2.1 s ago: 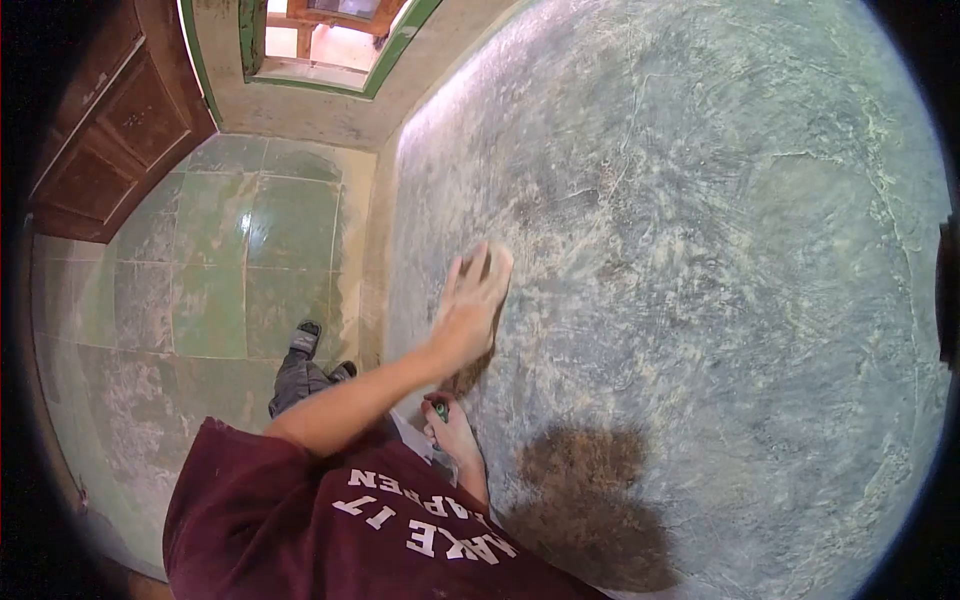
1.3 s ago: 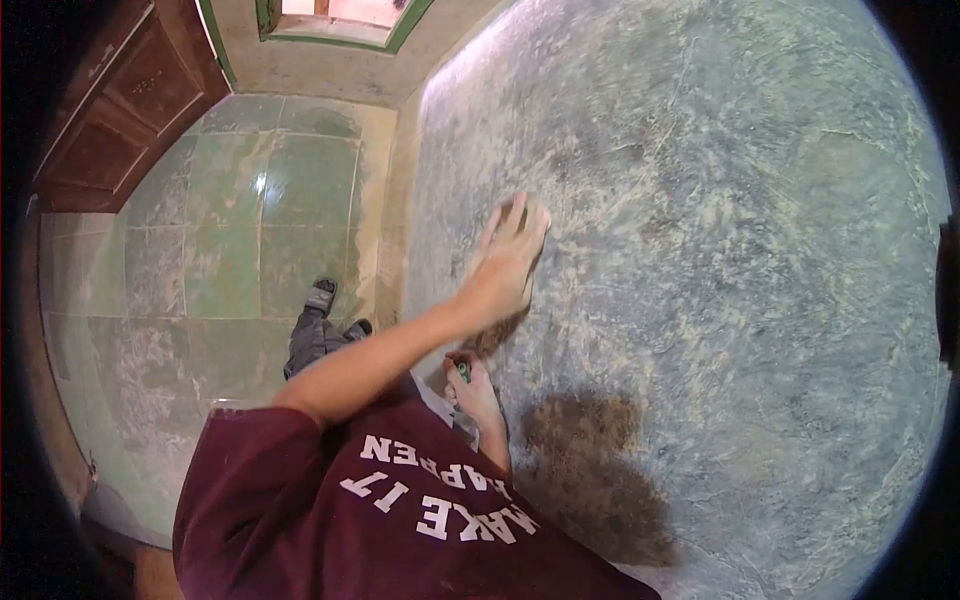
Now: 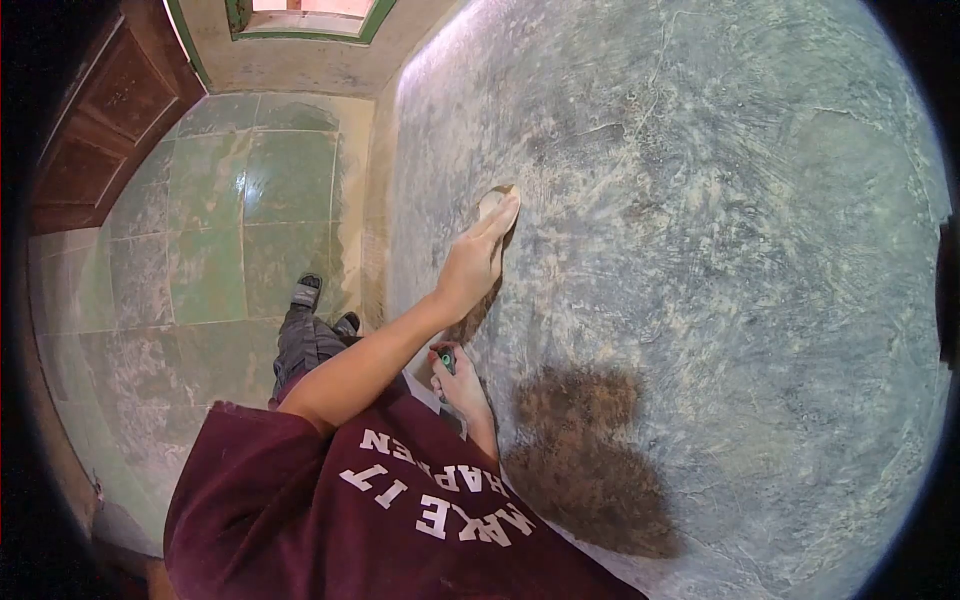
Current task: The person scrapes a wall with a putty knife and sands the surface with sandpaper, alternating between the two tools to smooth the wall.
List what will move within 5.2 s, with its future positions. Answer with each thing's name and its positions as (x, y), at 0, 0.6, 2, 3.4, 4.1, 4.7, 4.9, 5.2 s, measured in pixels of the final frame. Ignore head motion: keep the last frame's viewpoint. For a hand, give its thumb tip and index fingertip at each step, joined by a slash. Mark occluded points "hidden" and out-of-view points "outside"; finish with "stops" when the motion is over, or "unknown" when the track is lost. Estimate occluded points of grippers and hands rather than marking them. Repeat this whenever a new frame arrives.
folded sandpaper piece: (495, 204) (482, 208) (480, 201) (196, 451) (239, 334) (87, 284) (107, 297) (149, 365)
putty knife with green and black handle: (447, 361) (447, 360) (446, 358) (387, 393) (366, 467) (212, 497) (205, 495) (210, 502)
left hand: (501, 233)/(516, 198) (505, 234)/(520, 189) (508, 223)/(512, 178) (196, 451)/(190, 443) (235, 326)/(238, 310) (93, 279)/(95, 274) (109, 294)/(115, 284) (153, 370)/(159, 360)
right hand: (431, 355)/(431, 354) (430, 354)/(433, 351) (429, 353)/(433, 350) (377, 393)/(383, 382) (355, 461)/(355, 465) (205, 487)/(214, 493) (199, 484)/(203, 489) (206, 494)/(208, 492)

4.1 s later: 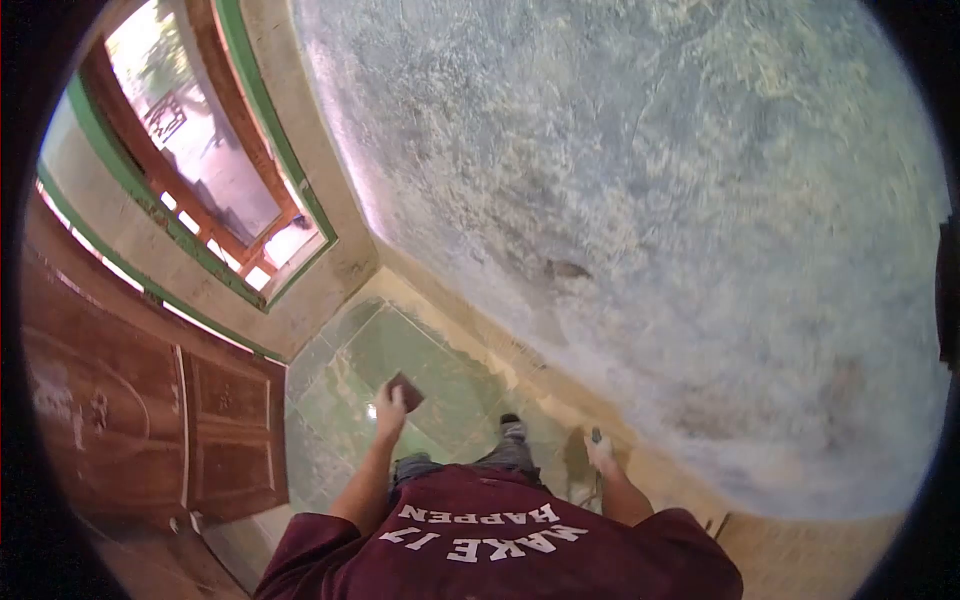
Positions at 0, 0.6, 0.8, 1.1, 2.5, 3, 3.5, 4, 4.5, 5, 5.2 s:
folded sandpaper piece: (405, 393) (290, 490) (312, 483) (368, 487) (340, 561) (273, 514) (312, 538) (312, 532) (309, 512) (302, 469) (302, 443)
putty knife with green and black handle: (595, 435) (499, 578) (494, 583) (495, 578) outside (386, 591) outside (365, 595) (355, 575) (348, 540) (366, 509)
left hand: (397, 387)/(394, 381) (293, 481)/(294, 481) (313, 478)/(314, 471) (372, 485)/(375, 479) (336, 561)/(346, 554) (253, 507)/(270, 500) (306, 543)/(315, 540) (300, 523)/(317, 524) (292, 499)/(306, 501) (286, 459)/(297, 461) (287, 432)/(297, 432)
right hand: (583, 438)/(588, 443) (486, 572)/(501, 575) (482, 576)/(490, 581) (486, 571)/(489, 571) outside (377, 598)/outside outside outside (364, 590)/(360, 585) (341, 547)/(355, 547) (360, 513)/(367, 513)

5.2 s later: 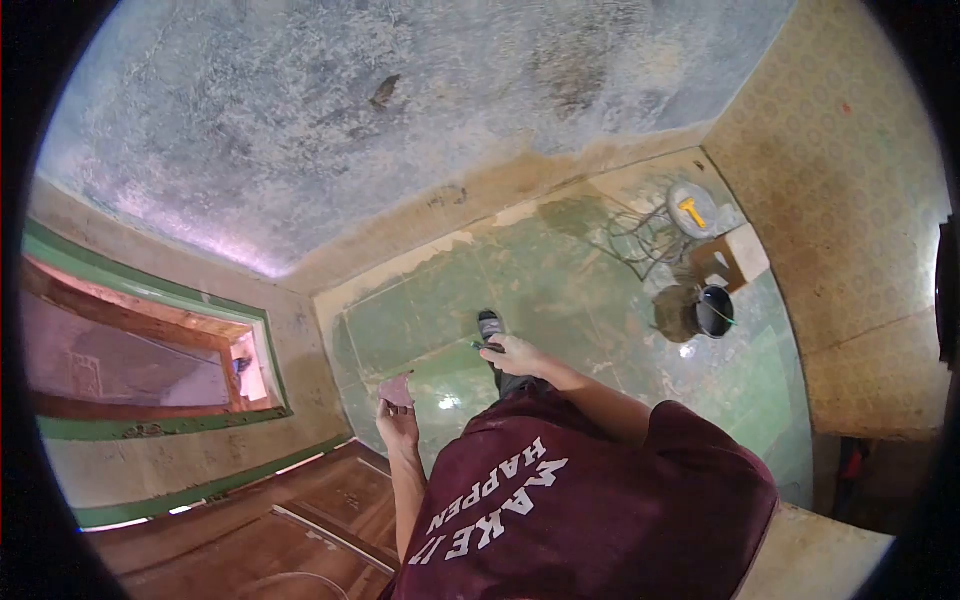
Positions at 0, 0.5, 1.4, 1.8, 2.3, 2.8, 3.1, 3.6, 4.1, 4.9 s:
folded sandpaper piece: (396, 390) (325, 297) (451, 154) (452, 173) hidden hidden hidden (466, 167) hidden hidden
putty knife with green and black handle: (480, 345) (437, 224) (453, 185) (457, 174) (454, 178) (458, 177) (455, 178) (482, 169) (474, 174) (470, 179)
left hand: (378, 398)/(383, 389) (305, 291)/(316, 282) (459, 162)/(455, 165) (460, 178)/(450, 184) (451, 180)/(446, 190) (457, 176)/(453, 187) (456, 179)/(448, 190) (474, 173)/(466, 181) stops
right hand: (480, 350)/(487, 351) (430, 224)/(435, 230) (496, 179)/(504, 182) (452, 181)/(461, 179) (450, 181)/(459, 178) (454, 181)/(462, 178) (451, 182)/(458, 180) (482, 171)/(491, 169) (473, 176)/(476, 175) (468, 180)/(474, 178)

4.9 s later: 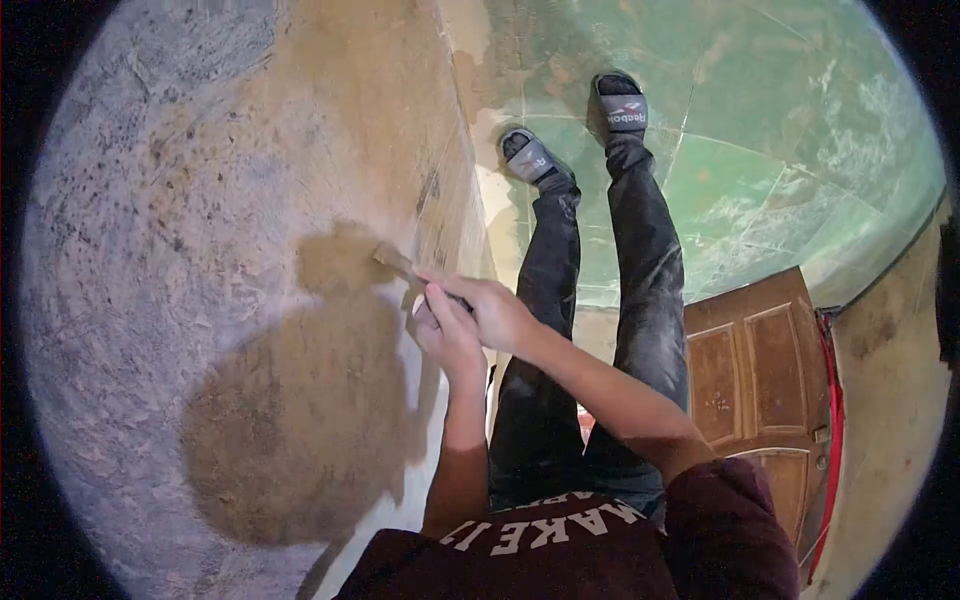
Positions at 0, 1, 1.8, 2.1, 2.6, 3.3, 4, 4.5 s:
folded sandpaper piece: hidden (426, 313) (305, 162) (295, 145) (296, 199) (282, 80) (287, 79) (319, 108)
putty knife with green and black handle: (420, 276) (420, 275) (316, 105) (313, 81) (302, 128) (306, 21) (316, 18) (329, 49)
left hand: (426, 278)/(437, 274) (436, 289)/(463, 275) (324, 139)/(367, 146) (315, 114)/(349, 120) (302, 142)/(339, 144) (329, 56)/(349, 69) (316, 51)/(346, 69) (339, 58)/(368, 78)
right hand: (433, 302)/(415, 262) (454, 312)/(430, 262) (338, 143)/(322, 92) (322, 118)/(310, 67) (324, 160)/(315, 114) (323, 80)/(324, 27) (325, 56)/(319, 32) (346, 74)/(331, 58)

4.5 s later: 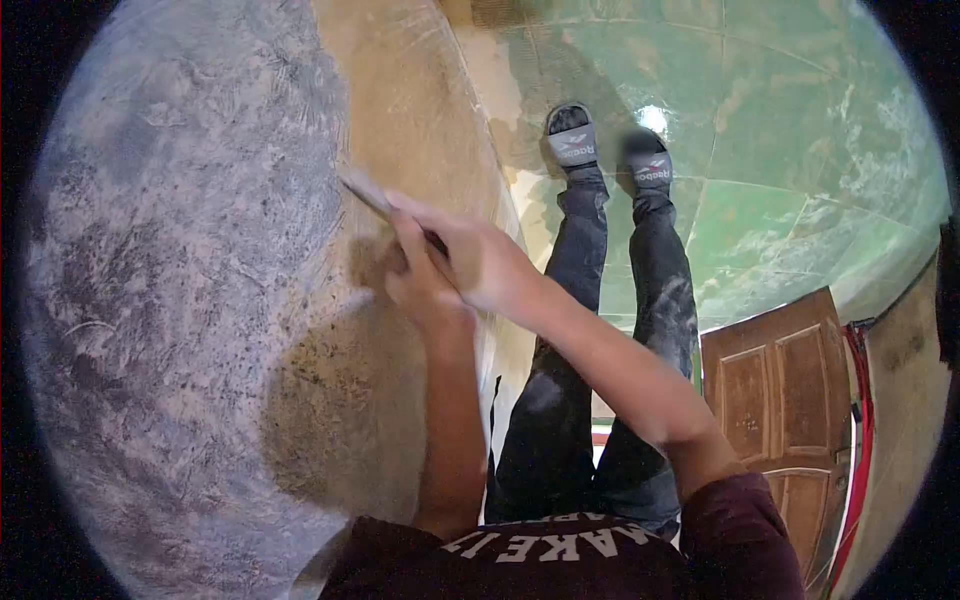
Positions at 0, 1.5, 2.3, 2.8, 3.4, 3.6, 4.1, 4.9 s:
putty knife with green and black handle: (391, 211) (448, 335) (452, 328) (449, 328) (438, 335) (440, 352) (430, 335) (425, 321)
left hand: (402, 221)/(425, 221) (446, 349)/(481, 325) (451, 345)/(465, 316) (441, 333)/(469, 307) (433, 336)/(449, 305) (444, 354)/(448, 325) (421, 336)/(444, 303) (416, 338)/(442, 307)
right hand: (414, 250)/(395, 221) (472, 363)/(453, 322) (480, 354)/(470, 335) (471, 357)/(456, 320) (453, 371)/(445, 351) (457, 374)/(449, 348) (451, 381)/(440, 364) (444, 353)/(440, 344)

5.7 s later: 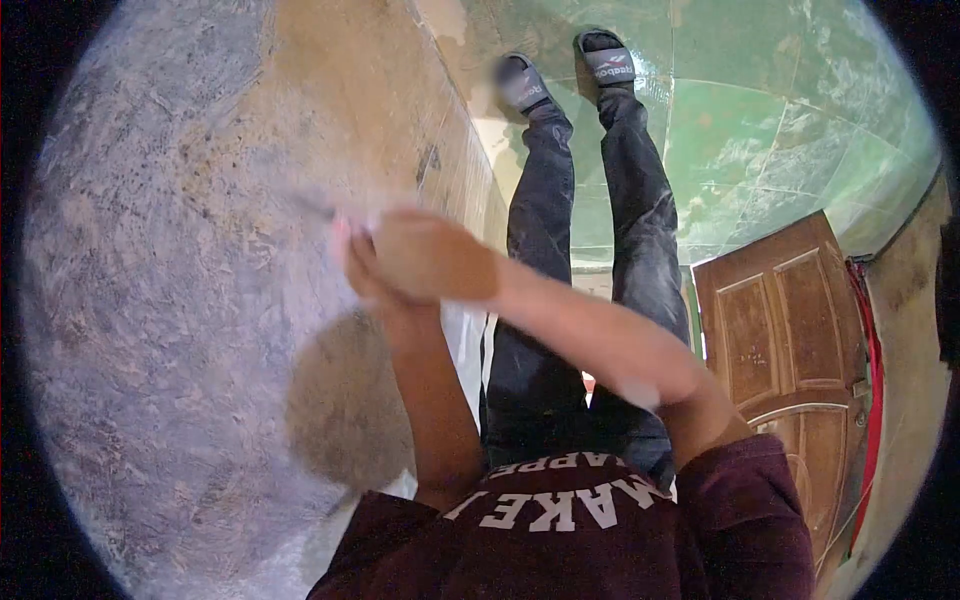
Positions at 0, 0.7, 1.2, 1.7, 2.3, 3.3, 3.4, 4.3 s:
putty knife with green and black handle: (330, 214) (336, 227) (348, 290) (338, 232) (346, 268) (371, 262) (369, 257) (361, 261)
left hand: (335, 223)/(365, 194) (342, 245)/(368, 216) (351, 289)/(380, 260) (339, 260)/(367, 228) (349, 279)/(374, 249) (374, 272)/(408, 247) (369, 277)/(406, 263) (363, 278)/(395, 248)
right hand: (352, 241)/(359, 231) (353, 262)/(352, 240) (358, 300)/(369, 299) (354, 273)/(361, 260) (369, 291)/(393, 297) (387, 278)/(387, 270) (383, 279)/(392, 285) (374, 276)/(374, 265)

